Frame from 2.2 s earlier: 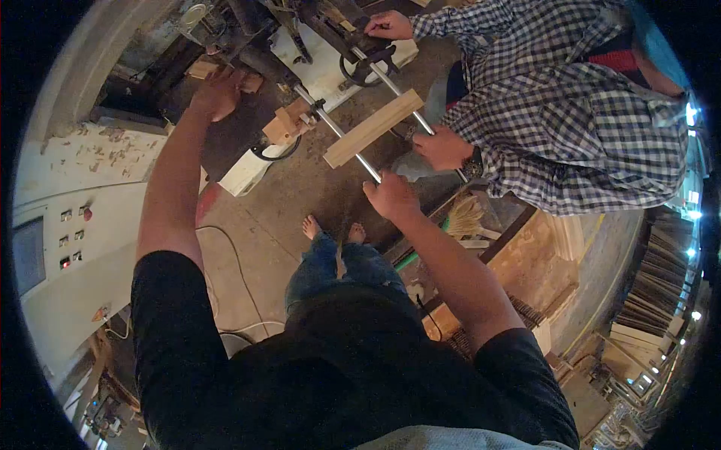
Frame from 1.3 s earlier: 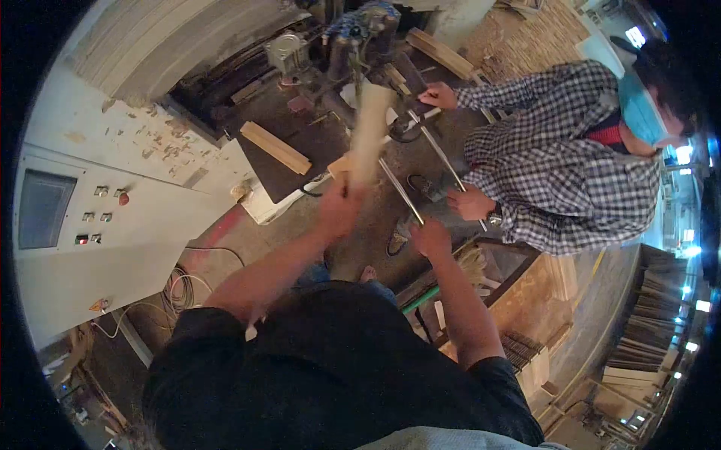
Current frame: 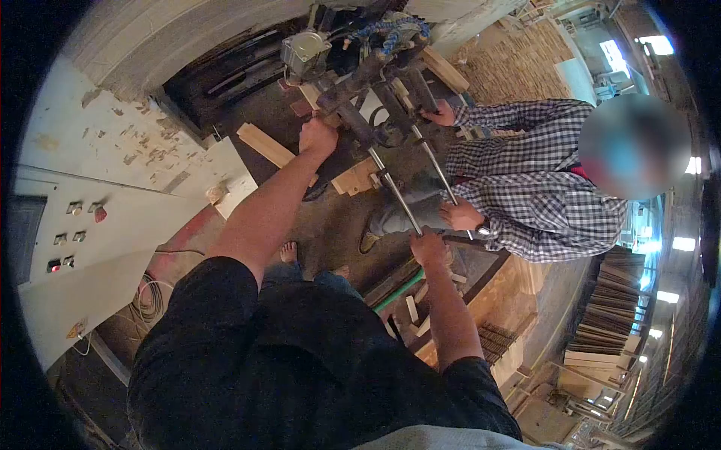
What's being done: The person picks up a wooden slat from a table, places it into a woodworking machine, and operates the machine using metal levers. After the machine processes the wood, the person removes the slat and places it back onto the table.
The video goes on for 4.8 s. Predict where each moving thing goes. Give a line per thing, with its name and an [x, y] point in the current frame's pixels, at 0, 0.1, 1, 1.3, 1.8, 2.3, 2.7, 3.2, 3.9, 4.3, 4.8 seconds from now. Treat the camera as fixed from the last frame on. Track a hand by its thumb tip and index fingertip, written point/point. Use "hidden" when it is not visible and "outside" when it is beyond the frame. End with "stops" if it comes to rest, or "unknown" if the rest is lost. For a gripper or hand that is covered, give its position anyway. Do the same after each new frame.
wooden slat: [274, 152] [274, 152] [274, 152] [274, 152] [300, 176] [413, 315] [415, 379] [429, 416] [436, 421] stops
metal machine lever: [397, 195] [396, 194] [397, 193] [396, 191] [399, 198] [419, 228] stops
left hand: [330, 128]/[319, 125] [326, 125]/[317, 125] [317, 113]/[314, 104] [311, 113]/[314, 110] [280, 183]/[289, 164] [387, 323]/[400, 304] [381, 364]/[388, 360] [350, 340]/[358, 337] [265, 287]/[264, 275] [313, 317]/[316, 305] [291, 307]/[293, 293]
right hand: [412, 234]/[422, 232] [413, 233]/[423, 232] [414, 233]/[424, 234] [414, 232]/[424, 232] [417, 237]/[425, 234] [403, 319]/[399, 309] [419, 394]/[422, 388] [428, 417]/[425, 416] [424, 409]/[429, 415] [419, 401]/[431, 408] [378, 391]/[377, 392]

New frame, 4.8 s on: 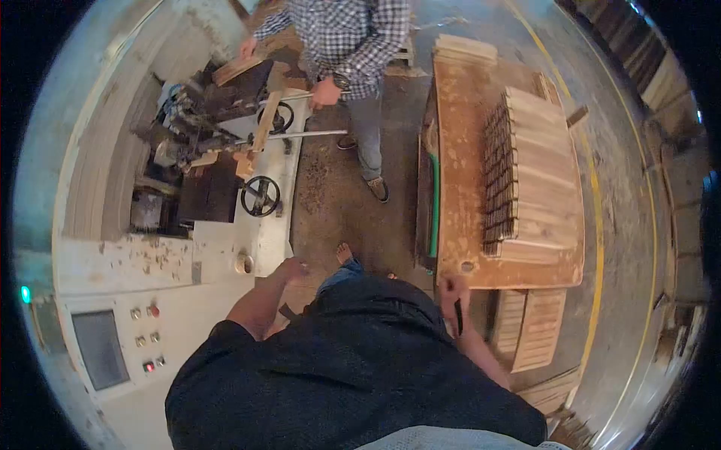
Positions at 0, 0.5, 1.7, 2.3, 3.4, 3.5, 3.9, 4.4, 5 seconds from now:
metal machine lever: [304, 134] [304, 134] [304, 138] [298, 142] [290, 140] stops
left hand: [308, 274]/[306, 264] [309, 287]/[305, 278] [236, 195]/[227, 180] [235, 194]/[226, 182] [220, 161]/[215, 159] [217, 159]/[212, 157] [219, 161]/[214, 158] [219, 164]/[216, 158] [213, 168]/[213, 157]
right hand: [442, 280]/[445, 282] [409, 256]/[415, 252] [351, 149]/[347, 145] [342, 152]/[335, 152] [324, 143]/[333, 135] stops

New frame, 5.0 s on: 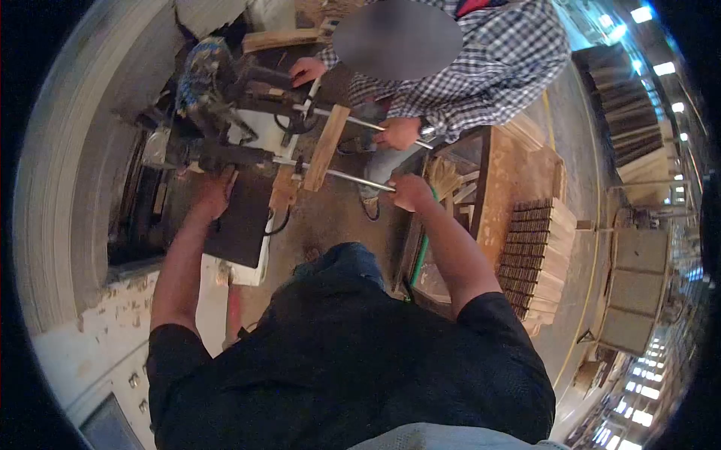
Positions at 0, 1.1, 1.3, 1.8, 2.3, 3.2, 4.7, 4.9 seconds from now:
wooden slat: [208, 169] [179, 239] [179, 239] [179, 239] [179, 239] [179, 239] [416, 232] [451, 250]
wooden slat: [326, 147] [309, 126] [191, 172] [196, 176] [212, 164] [207, 171] [207, 163] [207, 163]
metal machine lever: [340, 175] [350, 177] [334, 172] [337, 172] [336, 172] [334, 172] [359, 178] [359, 178]
left hand: [227, 184]/[227, 166] [308, 149]/[298, 140] [190, 192]/[178, 189] [199, 181]/[191, 177] [214, 167]/[211, 171] [209, 167]/[209, 163] [348, 243]/[353, 222] [376, 258]/[382, 241]
right hand: [389, 195]/[394, 183] [394, 216]/[400, 206] [383, 195]/[390, 186] [384, 196]/[392, 187] [387, 199]/[393, 190] [385, 193]/[389, 188] [406, 223]/[395, 213] [432, 247]/[427, 238]

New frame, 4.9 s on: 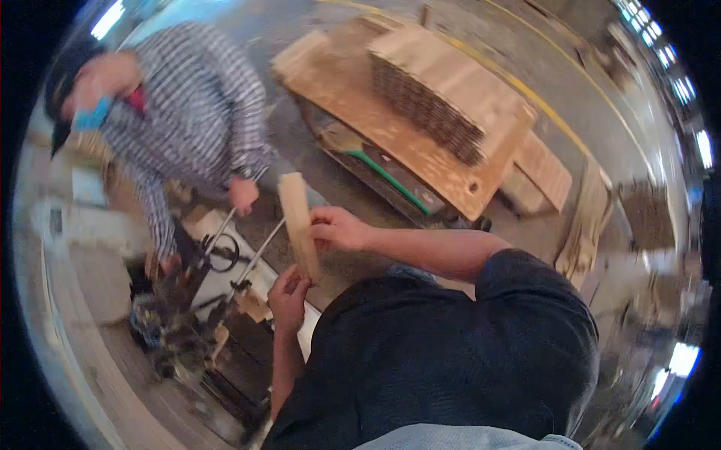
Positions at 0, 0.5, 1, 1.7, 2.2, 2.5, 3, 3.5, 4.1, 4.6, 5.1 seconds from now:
wooden slat: [300, 227] [534, 131] [509, 136] [508, 136] [500, 133] [496, 138] [496, 138] [496, 138] hidden hidden hidden
left hand: [305, 279]/[298, 265] [343, 301]/[339, 296] [342, 318]/[338, 315] [345, 333]/[342, 330] [354, 305]/[350, 304] [355, 329]/[344, 326] [341, 315]/[335, 315] [261, 338]/[257, 336] [261, 336]/[257, 334] [249, 337]/[243, 336] [234, 326]/[223, 329]
right hand: [308, 233]/[303, 231] [505, 143]/[508, 135] [497, 141]/[504, 135] [476, 157]/[499, 135] [475, 157]/[493, 136] [469, 166]/[484, 144] [399, 270]/[390, 262] [266, 179]/[271, 171] [248, 182]/[249, 173] [285, 234]/[289, 216] [294, 228]/[293, 218]

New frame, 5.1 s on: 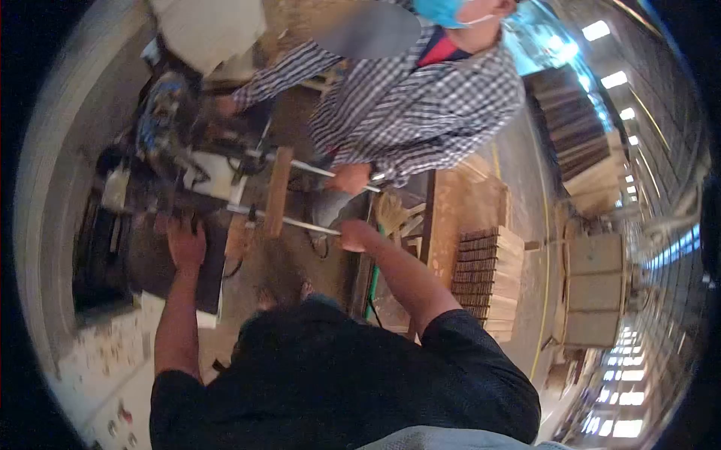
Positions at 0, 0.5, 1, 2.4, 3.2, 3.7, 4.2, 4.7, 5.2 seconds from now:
wooden slat: hidden hidden hidden [169, 256] [176, 268] stops
wooden slat: [277, 191] [277, 191] [277, 191] [277, 191] [203, 187] [160, 219] [167, 212] stops
left hand: [199, 223]/[187, 211] [198, 222]/[184, 210] [198, 222]/[184, 210] [202, 271]/[199, 254] [213, 236]/[196, 220] [154, 217]/[145, 216] [166, 211]/[165, 214] [170, 211]/[166, 212] [175, 280]/[172, 259]

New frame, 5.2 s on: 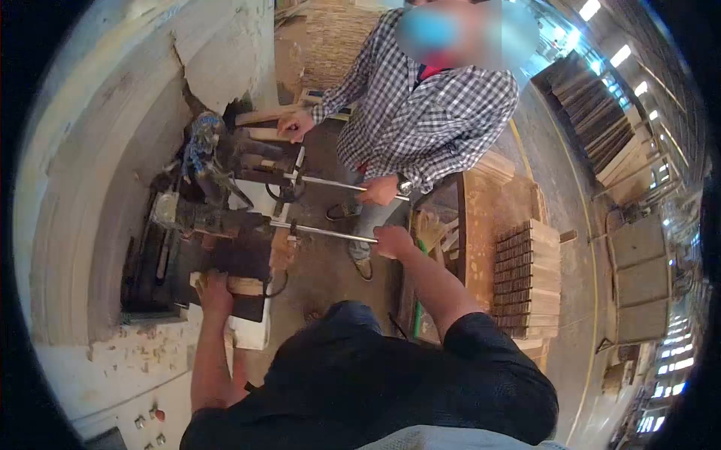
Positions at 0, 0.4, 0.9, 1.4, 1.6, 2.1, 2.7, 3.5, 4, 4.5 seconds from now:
wooden slat: [228, 283] [268, 261] [355, 256] [390, 243] [452, 232] [573, 351] [527, 343] [527, 347] [526, 344] hidden
metal machine lever: [326, 232] [338, 236] [338, 236] [338, 236] [337, 234] [343, 230] [333, 223] [319, 214] [326, 228] [326, 234]
left hand: [223, 291]/[220, 272] [279, 283]/[265, 263] [318, 287]/[317, 278] [341, 276]/[341, 268] [349, 259]/[346, 241] [348, 245]/[341, 231] [353, 244]/[339, 235] [339, 238]/[331, 220] [347, 255]/[334, 248] [377, 252]/[362, 246]
right hand: [373, 246]/[381, 236] [347, 256]/[352, 233] [358, 260]/[352, 256] [368, 273]/[371, 260] [424, 254]/[431, 244] [559, 342]/[567, 349] [514, 345]/[518, 352] [502, 344]/[523, 352] [449, 340]/[465, 328] [454, 313]/[463, 298]

